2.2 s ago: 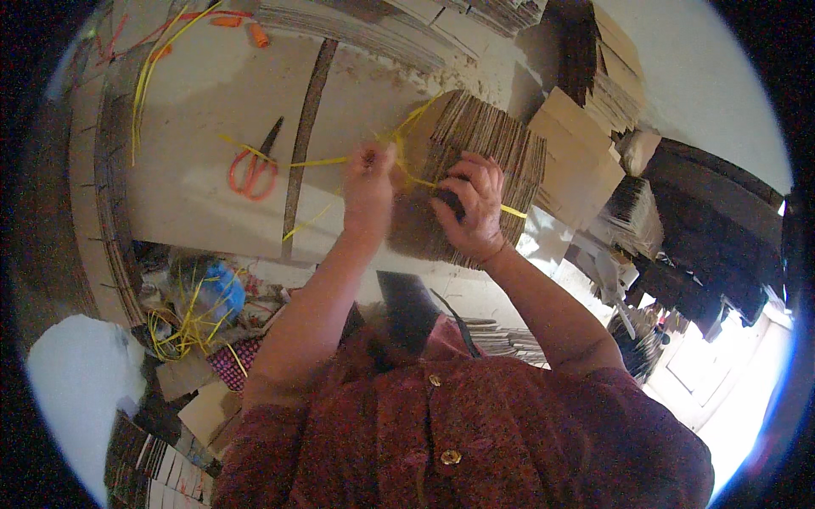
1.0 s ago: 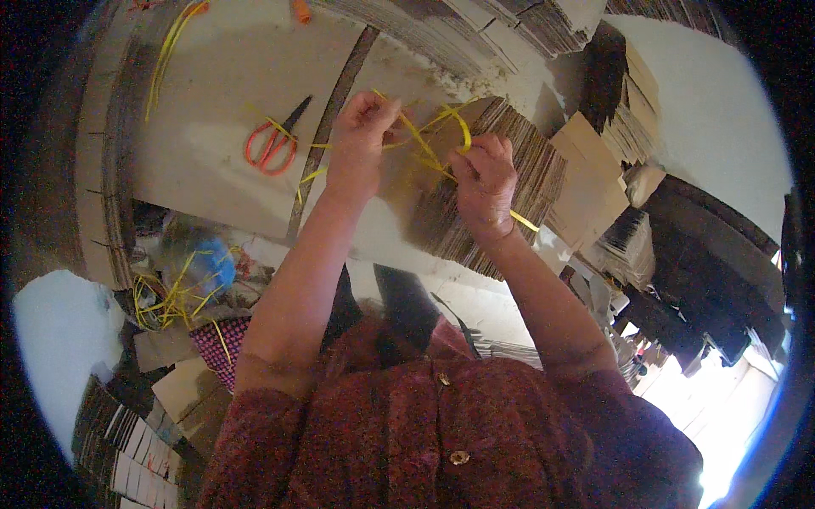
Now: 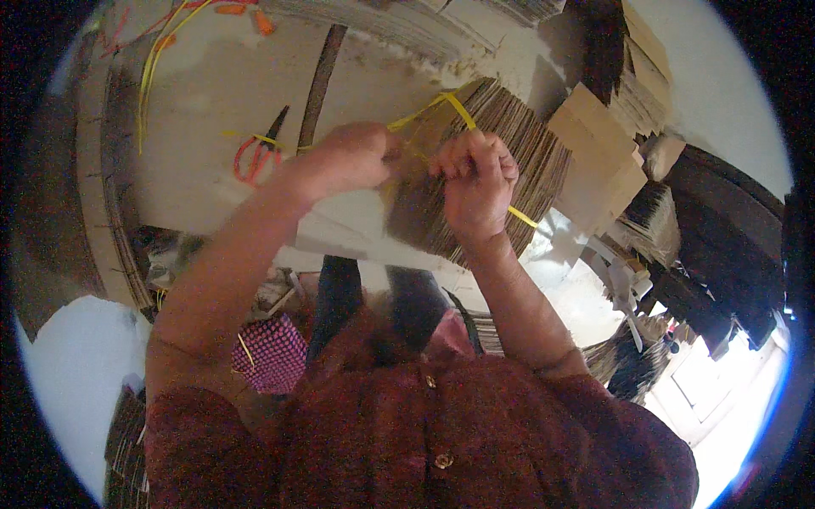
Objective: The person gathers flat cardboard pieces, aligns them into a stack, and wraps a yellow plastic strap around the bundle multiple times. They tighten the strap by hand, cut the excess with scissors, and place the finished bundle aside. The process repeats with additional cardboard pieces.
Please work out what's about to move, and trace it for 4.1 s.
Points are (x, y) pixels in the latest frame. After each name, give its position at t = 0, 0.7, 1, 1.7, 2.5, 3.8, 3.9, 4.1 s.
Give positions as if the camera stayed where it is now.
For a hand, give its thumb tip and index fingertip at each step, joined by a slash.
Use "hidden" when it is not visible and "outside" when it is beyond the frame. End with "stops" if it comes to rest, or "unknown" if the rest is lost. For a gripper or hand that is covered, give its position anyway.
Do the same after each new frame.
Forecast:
yellow plastic strap: (439, 163) (472, 191) (468, 197) (503, 210) (493, 196) (508, 200) stops
left hand: (403, 139)/(399, 133) (404, 139)/(376, 124) (381, 124)/(365, 120) (356, 104)/(369, 115) (419, 139)/(405, 155) (420, 147)/(416, 146) (423, 149)/(418, 147) (419, 164)/(420, 153)
right hand: (476, 136)/(476, 166) (448, 137)/(454, 165) (449, 157)/(462, 190) (481, 150)/(480, 154) (428, 162)/(426, 150) (433, 160)/(443, 139) stops

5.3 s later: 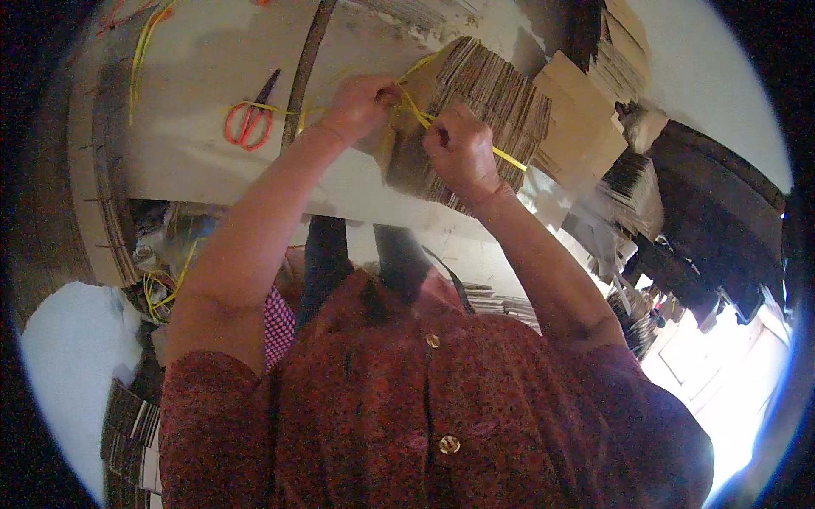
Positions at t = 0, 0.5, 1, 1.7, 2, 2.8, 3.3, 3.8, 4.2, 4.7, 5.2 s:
bundle of flat cardboard pieces: (469, 125) (466, 131) (487, 123) (463, 166) (441, 169) (451, 164) (444, 167) (458, 167) (453, 162) (446, 158) (468, 169)
yellow plastic strap: (430, 125) (462, 139) (491, 107) (460, 171) (441, 178) (451, 173) (443, 173) (482, 183) (493, 185) (497, 184) (501, 182)
left hand: (393, 100)/(397, 93) (408, 61)/(391, 69) (410, 155)/(415, 121) (396, 135)/(408, 135) (379, 136)/(382, 134) (374, 108)/(386, 107) (388, 97)/(401, 105) (488, 160)/(501, 138) (508, 188)/(513, 180) (496, 181)/(506, 172) (493, 157)/(501, 126)
right hand: (435, 133)/(440, 131) (559, 137)/(533, 134) (548, 183)/(534, 153) (534, 160)/(521, 141) (531, 164)/(499, 151) (533, 174)/(501, 156) (528, 150)/(496, 142) (487, 193)/(488, 180) (469, 193)/(472, 190) (457, 189)/(464, 186) (486, 193)/(487, 178)

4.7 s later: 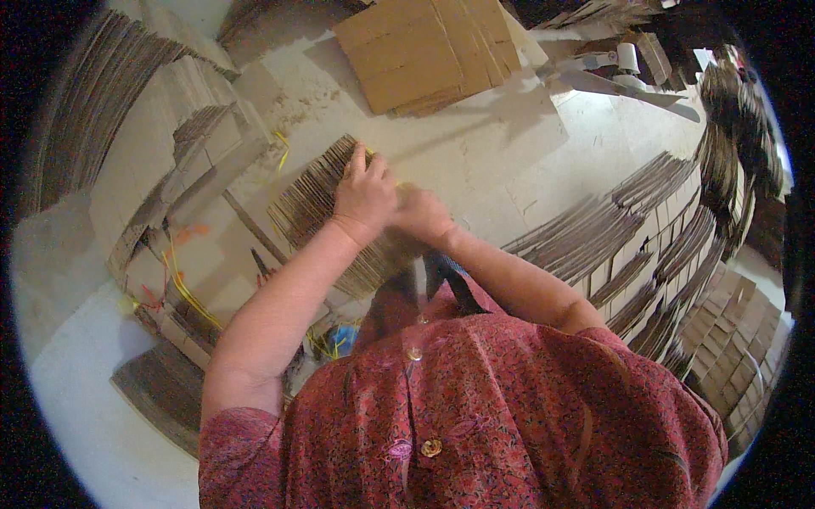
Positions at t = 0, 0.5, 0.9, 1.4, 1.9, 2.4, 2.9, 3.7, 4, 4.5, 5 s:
bundle of flat cardboard pieces: (344, 216) (351, 217) (365, 200) (384, 174) (376, 179) (368, 192) (360, 177) stops
yellow plastic strap: (383, 194) (371, 199) (349, 207) (365, 187) (354, 198) (363, 220) (343, 198) stops
red-handled scissors: (265, 271) (265, 271) (265, 271) (265, 271) (265, 271) (265, 271) (265, 271) (274, 269) (332, 301) (396, 291) (415, 298)
left hand: (386, 189)/(387, 173) (339, 201)/(319, 179) (295, 246)/(324, 223) (333, 256)/(326, 248) (336, 229)/(322, 217) (369, 248)/(333, 232) (343, 241)/(320, 223) (292, 276)/(289, 274) (362, 315)/(358, 303) (372, 283)/(359, 273) (392, 278)/(387, 275)
right hand: (381, 217)/(400, 198) (377, 214)/(386, 189) (388, 188)/(387, 168) (385, 161)/(389, 124) (323, 116)/(343, 107) (322, 141)/(338, 136) (310, 129)/(321, 113) (333, 301)/(329, 294) (356, 305)/(343, 272) (409, 294)/(402, 272) (422, 306)/(426, 292)

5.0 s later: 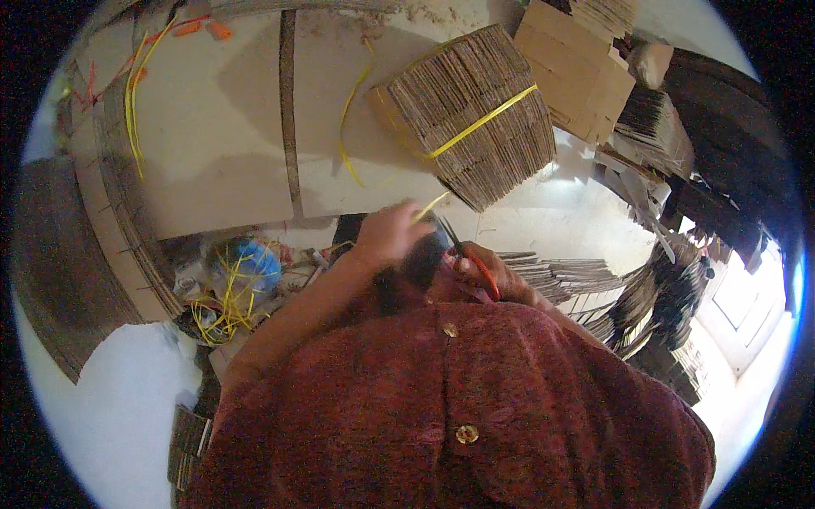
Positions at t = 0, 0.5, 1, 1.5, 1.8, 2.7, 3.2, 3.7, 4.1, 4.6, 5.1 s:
bundle of flat cardboard pieces: (467, 115) (467, 115) (467, 115) (467, 115) (467, 115) (467, 115) (459, 133) (522, 160) (566, 242) (598, 313) (619, 345)
yellow plastic strap: (484, 121) (484, 121) (484, 121) (484, 121) (484, 121) (484, 121) (487, 153) (556, 137) (610, 245) (627, 324) (641, 352)
red-handled scissors: (469, 258) (453, 227) (455, 236) (409, 192) (403, 174) (371, 171) stops
yellow strap offcuts: hidden (347, 226) (340, 225) (332, 164) (337, 141) (179, 117) (191, 98) hidden hidden hidden hidden
left hand: (427, 224)/(414, 217) (418, 226)/(412, 227) (400, 188)/(391, 177) (363, 176)/(365, 176) (366, 178)/(367, 178) (252, 112)/(233, 97) (382, 132)/(409, 124) (453, 192)/(433, 142) (583, 262)/(581, 199) (631, 325)/(629, 294) (658, 353)/(654, 329)
right hand: (456, 269)/(453, 257) (441, 229)/(435, 226) (439, 233)/(436, 231) (395, 186)/(394, 185) (383, 173)/(382, 173) (465, 148)/(473, 120) (549, 111)/(518, 109) (569, 237)/(570, 213) (544, 302)/(552, 282) (574, 348)/(572, 335) (583, 372)/(584, 362)

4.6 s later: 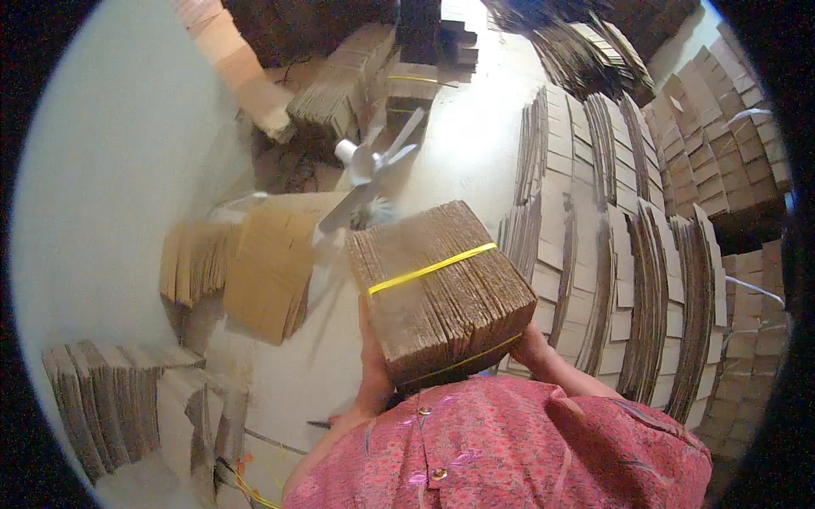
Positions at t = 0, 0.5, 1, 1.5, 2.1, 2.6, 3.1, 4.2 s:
bundle of flat cardboard pieces: (441, 293) (532, 203) (536, 132) (497, 82) (410, 56) (410, 55) (411, 60) (417, 57)
yellow plastic strap: (433, 267) (533, 164) (537, 94) (502, 79) (415, 47) (413, 47) (412, 51) (420, 46)
left hand: (379, 319)/(372, 291) (484, 180)/(468, 171) (508, 89)/(496, 88) (455, 40)/(461, 54) (378, 25)/(387, 46) (389, 33)/(382, 49) (395, 42)/(385, 49) (506, 239)/(507, 245)
right hand: (509, 307)/(490, 309) (583, 254)/(568, 252) (581, 174)/(563, 171) (542, 92)/(521, 97) (453, 50)/(439, 65) (433, 50)/(434, 65) (441, 56)/(439, 69) (437, 111)/(441, 116)

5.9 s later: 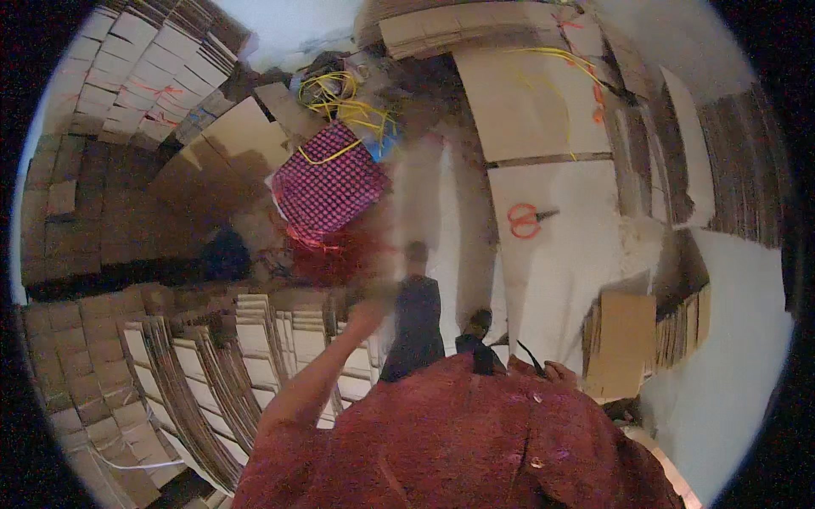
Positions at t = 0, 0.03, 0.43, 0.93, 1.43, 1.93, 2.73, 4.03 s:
long yellow plastic strap: (326, 158) (326, 158) (329, 154) (323, 157) (458, 219) (529, 205) (598, 160) (610, 201)
left hand: (381, 318)/(380, 312) (380, 306)/(377, 298) (358, 178)/(353, 160) (382, 183)/(387, 181) (368, 269)/(370, 267) (350, 85)/(345, 84) (507, 13)/(508, 7) (612, 313)/(617, 296)
right hand: (545, 370)/(545, 366) (543, 364)/(543, 361) (493, 350)/(495, 346) (478, 301)/(475, 304) (532, 203)/(521, 204) (628, 318)/(622, 314) (595, 269)/(590, 267) (609, 397)/(594, 393)

